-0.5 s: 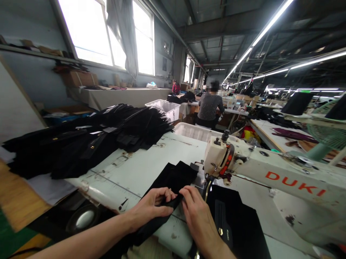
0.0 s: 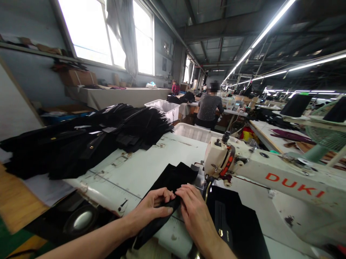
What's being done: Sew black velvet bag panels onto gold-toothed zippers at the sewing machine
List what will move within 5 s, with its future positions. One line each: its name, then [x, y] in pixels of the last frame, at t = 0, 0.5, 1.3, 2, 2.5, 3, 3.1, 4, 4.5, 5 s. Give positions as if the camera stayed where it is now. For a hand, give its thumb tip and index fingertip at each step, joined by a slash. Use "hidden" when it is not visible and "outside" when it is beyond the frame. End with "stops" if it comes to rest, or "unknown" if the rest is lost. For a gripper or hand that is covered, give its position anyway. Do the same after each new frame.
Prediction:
plain black velvet panel: [161, 201] [162, 203] [166, 211] [184, 203] [171, 194] [172, 197] [173, 199] [147, 199] [172, 221] [176, 210]
black velvet panel with gold zipper and tab: [236, 226] [236, 226] [236, 226] [236, 226] [236, 226] [236, 226] [236, 226] [236, 226] [236, 226] [237, 209]
left hand: [173, 212]/[165, 204] [170, 193]/[167, 199] [184, 184]/[174, 194] [176, 197]/[181, 197] [186, 179]/[183, 181] [173, 154]/[170, 157] [171, 154]/[168, 157] [162, 149]/[157, 155] [191, 193]/[189, 198] [192, 210]/[198, 203]
right hand: [184, 200]/[175, 195] [183, 200]/[175, 200] [172, 206]/[174, 190] [191, 182]/[184, 187] [180, 180]/[175, 181] [184, 206]/[178, 215] [186, 206]/[179, 209] [165, 207]/[160, 196] unknown

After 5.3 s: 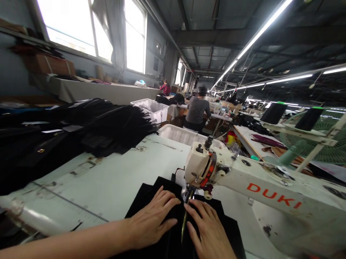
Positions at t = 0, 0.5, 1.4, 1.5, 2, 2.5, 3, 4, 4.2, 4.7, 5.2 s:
plain black velvet panel: [152, 223] [156, 224] [158, 221] [159, 220] [159, 214] [158, 215] [159, 212] [156, 215] [153, 222] [152, 221] [151, 227]
black velvet panel with gold zipper and tab: [212, 232] [213, 227] [213, 217] [214, 218] [210, 212] [208, 210] [208, 210] [208, 207] [207, 212] outside outside
left hand: [172, 222]/[183, 206] [174, 227]/[189, 211] [172, 240]/[189, 209] [174, 237]/[191, 206] [173, 233]/[192, 203] [172, 233]/[190, 206] [172, 234]/[189, 205] [181, 220]/[191, 196] [181, 219]/[191, 196] outside/[185, 249] outside
right hand: [192, 220]/[184, 205] [192, 221]/[186, 205] [195, 224]/[187, 207] [194, 225]/[186, 207] [190, 222]/[185, 207] [193, 220]/[186, 209] [192, 222]/[186, 212] [193, 214]/[189, 200] [193, 212]/[188, 198] outside/[182, 243] outside

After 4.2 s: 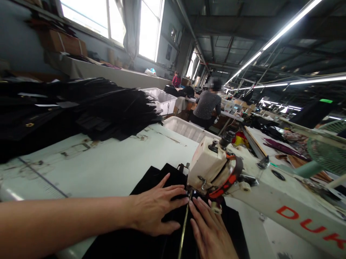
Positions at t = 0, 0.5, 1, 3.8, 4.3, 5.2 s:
plain black velvet panel: [146, 223] [144, 224] [141, 232] [159, 195] [165, 180] [165, 176]
black velvet panel with gold zipper and tab: [216, 232] outside outside [217, 219] [223, 215] [225, 213]
left hand: [179, 226]/[194, 199] outside outside outside/[190, 228] [173, 232]/[193, 207] [174, 224]/[190, 207]
right hand: [194, 218]/[190, 200] outside outside [192, 226]/[182, 219] [196, 211]/[185, 200] [200, 203]/[195, 194]

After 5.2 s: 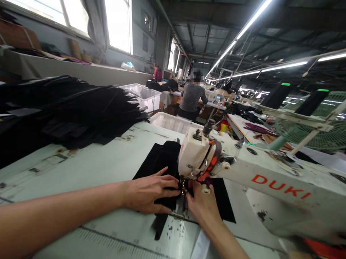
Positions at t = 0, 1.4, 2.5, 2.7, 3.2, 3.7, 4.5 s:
plain black velvet panel: [157, 174] [158, 171] [161, 172] [161, 171] [117, 181] outside hidden
black velvet panel with gold zipper and tab: [215, 196] [214, 192] hidden hidden [155, 160] [126, 195] outside
left hand: [170, 217]/[184, 197] [170, 199]/[185, 192] [172, 200]/[178, 192] [172, 200]/[178, 193] [142, 226]/[151, 184] [63, 224]/[69, 191] outside
right hand: [192, 193]/[188, 185] [186, 201]/[182, 189] unknown

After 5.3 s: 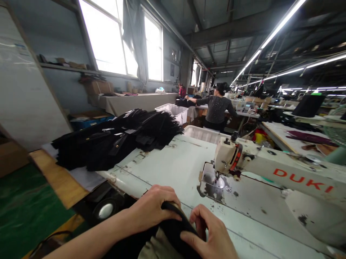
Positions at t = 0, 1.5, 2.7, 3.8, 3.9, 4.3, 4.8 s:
plain black velvet panel: [141, 241] [175, 236] [177, 238] [180, 239] [182, 240] [182, 243] [181, 249]
black velvet panel with gold zipper and tab: [180, 230] [188, 207] [188, 204] [197, 217] [197, 216] [193, 209] [190, 211]
left hand: [181, 220]/[181, 214] [190, 217]/[188, 211] [192, 213]/[190, 212] [186, 217]/[196, 219] [186, 213]/[192, 220] [197, 221]/[196, 219] [194, 220]/[188, 209]
right hand: [185, 231]/[189, 226] [192, 215]/[197, 225] [191, 208]/[197, 218] [207, 208]/[202, 206] [201, 222]/[198, 217] [199, 221]/[200, 223] [197, 215]/[198, 214]

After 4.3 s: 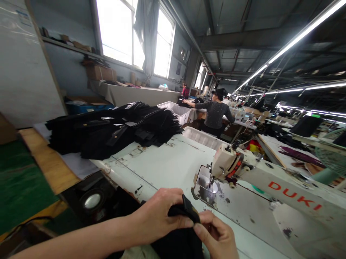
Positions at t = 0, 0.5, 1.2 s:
left hand: [193, 223]/[192, 221] [190, 222]/[185, 210] [189, 226]/[188, 215]
right hand: [195, 224]/[194, 226] [195, 217]/[194, 217] [195, 215]/[194, 218]

